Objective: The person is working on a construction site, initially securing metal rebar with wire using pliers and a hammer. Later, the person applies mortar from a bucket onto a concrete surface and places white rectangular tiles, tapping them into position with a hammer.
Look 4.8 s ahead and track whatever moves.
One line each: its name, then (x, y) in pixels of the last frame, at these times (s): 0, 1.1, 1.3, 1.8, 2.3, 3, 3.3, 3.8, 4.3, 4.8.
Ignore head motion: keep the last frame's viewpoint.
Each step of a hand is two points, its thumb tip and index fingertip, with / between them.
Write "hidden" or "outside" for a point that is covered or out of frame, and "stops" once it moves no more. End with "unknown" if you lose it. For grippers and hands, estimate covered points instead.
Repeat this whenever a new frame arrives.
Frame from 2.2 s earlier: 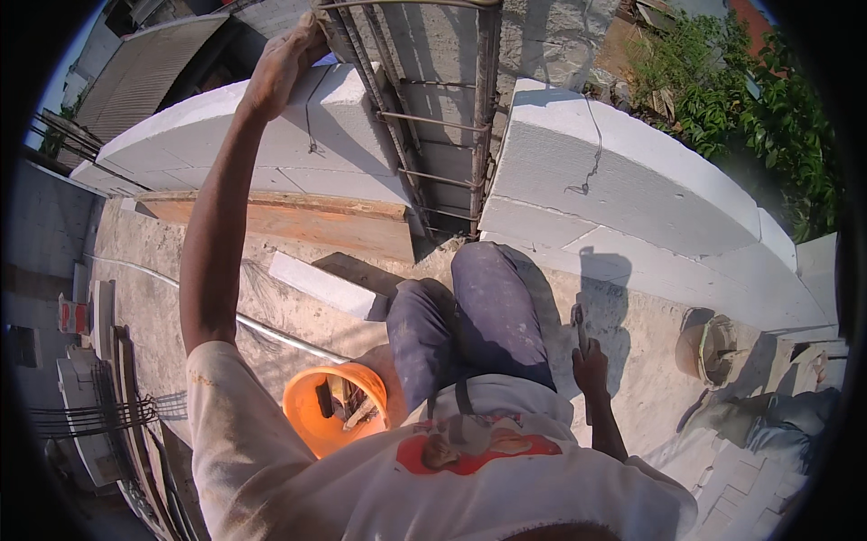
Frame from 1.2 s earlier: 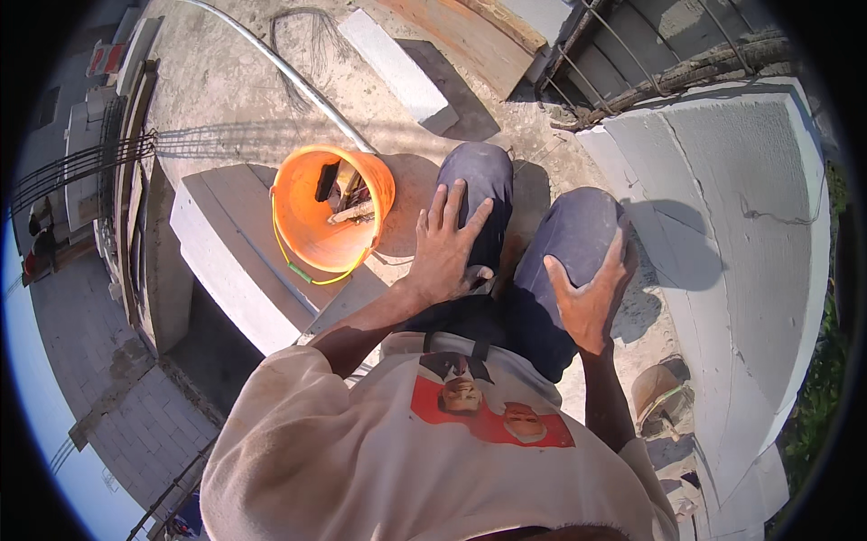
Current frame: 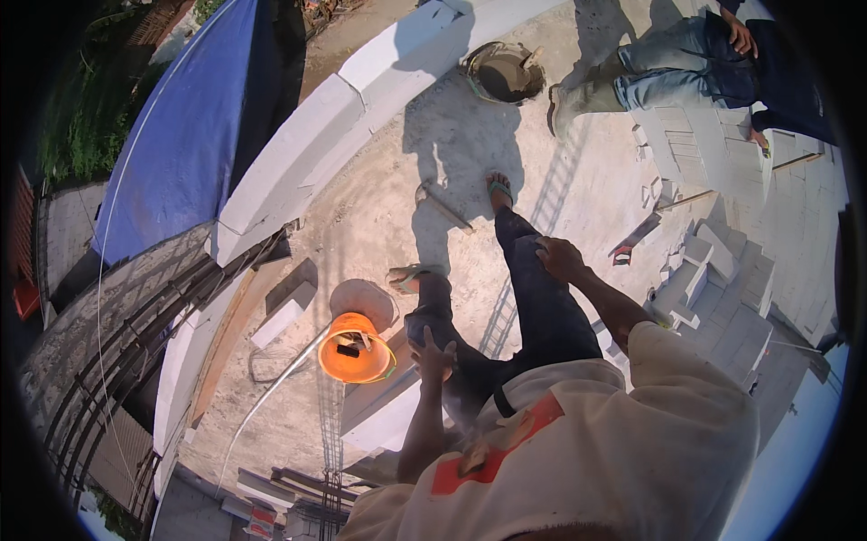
dark mortar bucket: (505, 73) (496, 78) (486, 98) (462, 131) stops
pointed masonry trowel: (526, 64) (526, 64) (526, 64) (468, 130) (470, 106) (396, 108) (363, 102) (460, 144) (469, 138) (408, 93)
left hand: (453, 344)/(423, 326) (461, 104)/(480, 115) (441, 130)/(460, 140) (464, 222)/(447, 227) (501, 306)/(467, 325) (490, 302)/(462, 320) (490, 304)/(465, 322) (496, 307)/(467, 313) (502, 304)/(473, 307) (492, 300)/(467, 305)
right hand: (535, 250)/(537, 240) (530, 84)/(527, 83) (531, 93)/(528, 91) (486, 156)/(483, 151) (501, 150)/(491, 149) (429, 128)/(428, 107) (396, 137)/(391, 116) (479, 168)/(484, 163) (490, 151)/(495, 149) (431, 145)/(420, 140)

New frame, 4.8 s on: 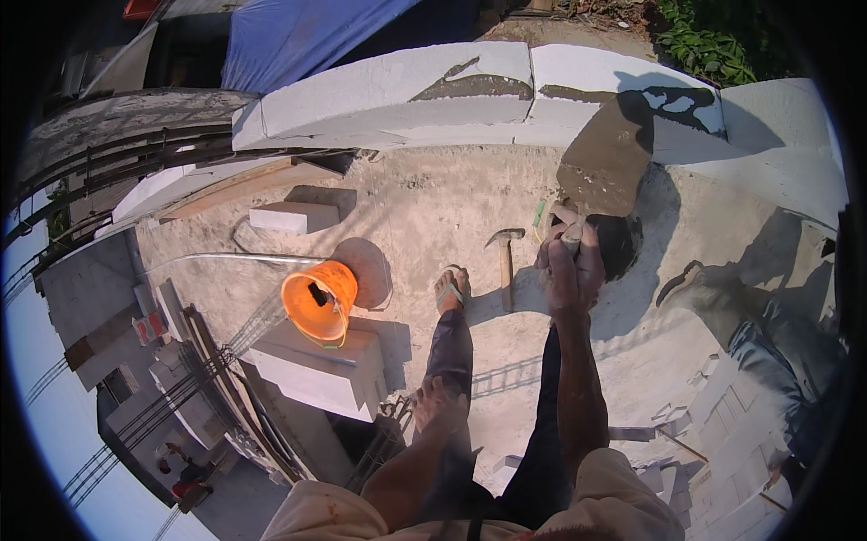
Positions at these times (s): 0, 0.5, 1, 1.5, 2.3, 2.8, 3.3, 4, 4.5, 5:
pointed masonry trowel: (603, 165) (421, 147) (375, 140) (628, 102) (582, 240) (613, 184) (720, 112) (596, 264) (582, 235) (638, 245)
right hand: (560, 239)/(556, 218) (426, 204)/(433, 189) (390, 211)/(395, 179) (615, 176)/(634, 171) (586, 266)/(587, 267) (622, 271)/(628, 251) (728, 188)/(728, 180) (595, 294)/(601, 301) (587, 256)/(592, 256) (633, 301)/(640, 292)

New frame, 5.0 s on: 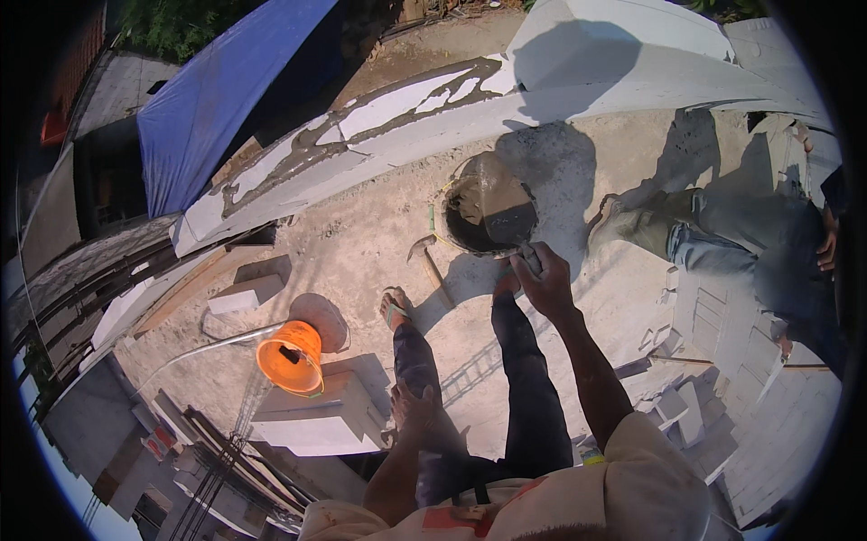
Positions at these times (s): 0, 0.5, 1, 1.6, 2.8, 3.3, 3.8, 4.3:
pointed masonry trowel: (507, 210) (517, 107) (552, 83) (516, 231) (509, 247) (509, 247) hidden hidden
left hand: (429, 390)/(404, 380) (434, 392)/(420, 386) (443, 392)/(437, 389) (433, 409)/(423, 402) (389, 412)/(381, 405) (451, 438)/(454, 435) (375, 450)/(378, 445) (377, 461)/(381, 455)
right hand: (515, 257)/(522, 248) (531, 149)/(532, 157) (625, 138)/(592, 153) (519, 257)/(519, 265) (570, 400)/(569, 381) (527, 360)/(512, 336) (361, 385)/(345, 366) (343, 374)/(333, 359)

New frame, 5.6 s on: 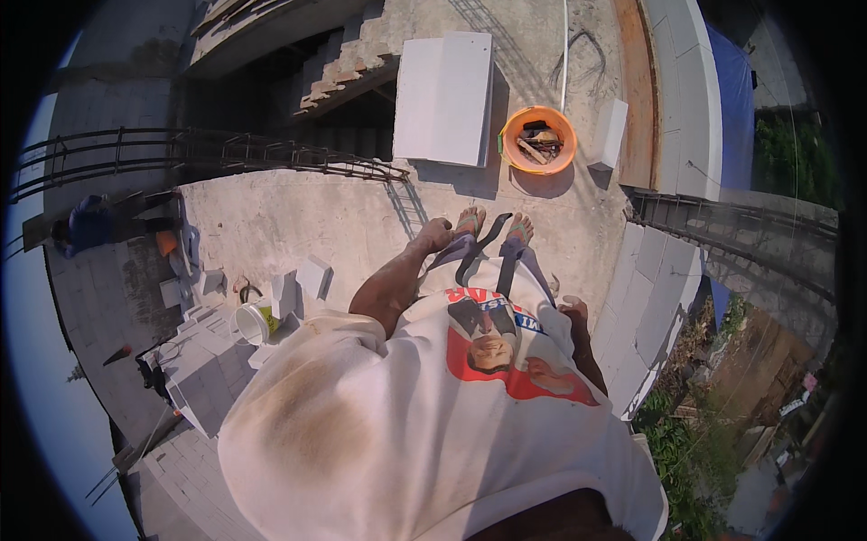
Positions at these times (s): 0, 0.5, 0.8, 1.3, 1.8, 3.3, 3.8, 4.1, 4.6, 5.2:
large white rectangular block: (451, 100) (451, 100) (450, 131) (455, 100) (437, 92) (504, 377) (497, 381) (535, 379) (635, 375) (664, 383)
left hand: (455, 235)/(448, 228) (430, 165)/(411, 165) (451, 149)/(433, 156) (463, 176)/(464, 180) (444, 278)/(438, 280) (530, 209)/(526, 203) (549, 323)/(557, 314) (535, 333)/(572, 336) (620, 309)/(640, 327) (679, 330)/(694, 338)
right hand: (559, 304)/(562, 297) (490, 178)/(499, 179) (486, 139)/(502, 141) (473, 164)/(497, 148) (477, 154)/(491, 126) (454, 400)/(475, 406) (443, 400)/(458, 404) (481, 415)/(506, 418) (580, 453)/(617, 440) (621, 425)/(648, 418)

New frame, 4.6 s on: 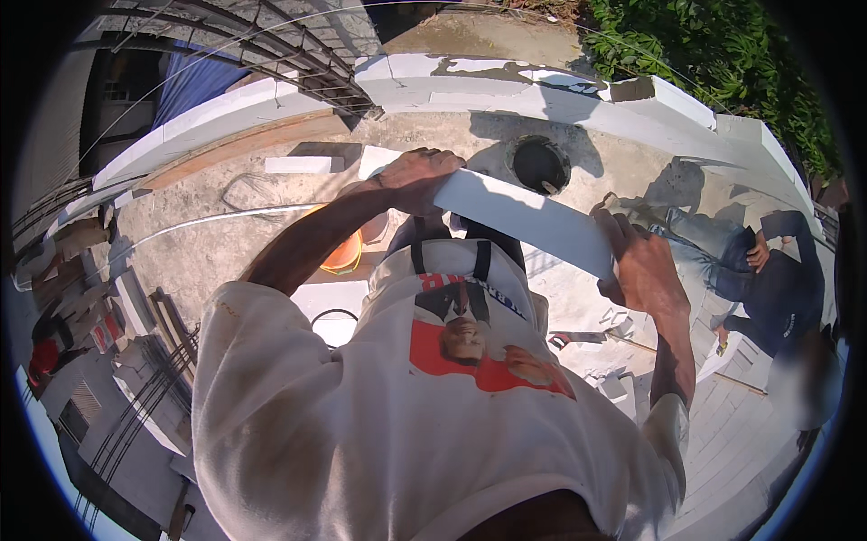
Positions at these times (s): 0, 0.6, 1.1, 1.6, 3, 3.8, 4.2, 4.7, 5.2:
large white rectangular block: (494, 206) (531, 81) (552, 55) (551, 56) (522, 62) (504, 56) (503, 61) (505, 63) (535, 58)
left hand: (433, 206)/(451, 166) (441, 95)/(449, 56) (467, 59)/(477, 25) (469, 58)/(481, 28) (499, 47)/(501, 26) (400, 87)/(395, 52) (404, 88)/(398, 65) (405, 90)/(397, 64) (437, 150)/(426, 157)
right hand: (613, 259)/(598, 204) (604, 117)/(588, 76) (608, 90)/(591, 50) (608, 93)/(591, 53) (619, 94)/(600, 57) (620, 91)/(605, 57) (622, 95)/(608, 62) (618, 93)/(607, 61) (560, 155)/(579, 143)

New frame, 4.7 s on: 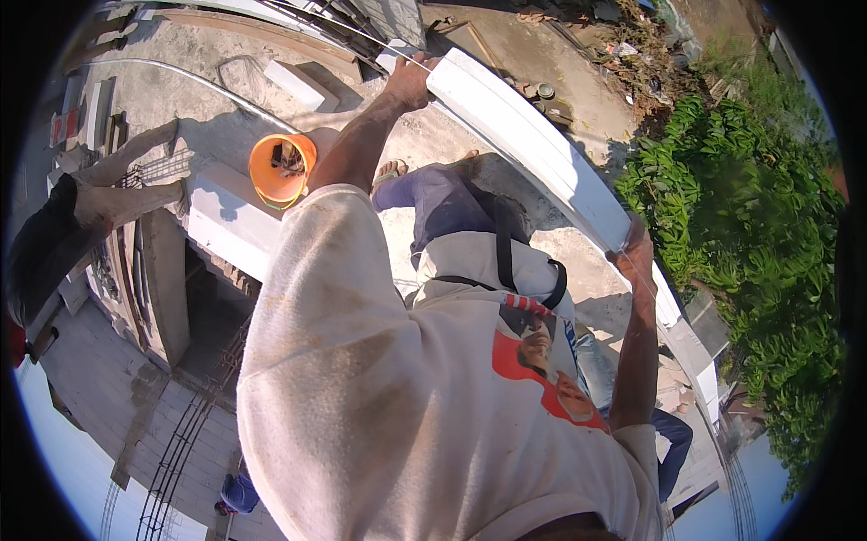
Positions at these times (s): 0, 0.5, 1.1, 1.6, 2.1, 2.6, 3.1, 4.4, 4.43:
claw hammer with wooden handle: hidden hidden (439, 216) (439, 216) (426, 211) (439, 323) (609, 316) (627, 283) (625, 283)
large white rectangular block: (535, 146) (556, 163) stops
left hand: (429, 94)/(443, 67) (411, 172)/(399, 167) (346, 198)/(365, 189) (340, 215)/(365, 190) (342, 222)/(361, 200) (517, 210)/(538, 203) (585, 196)/(582, 166) (580, 197)/(575, 163) (580, 197)/(574, 162)
right hand: (610, 248)/(628, 216) (510, 259)/(537, 259) (404, 263)/(393, 275) (410, 217)/(421, 220) (408, 210)/(416, 213) (427, 314)/(427, 310) (589, 321)/(614, 324) (600, 292)/(616, 289) (598, 291)/(615, 289)

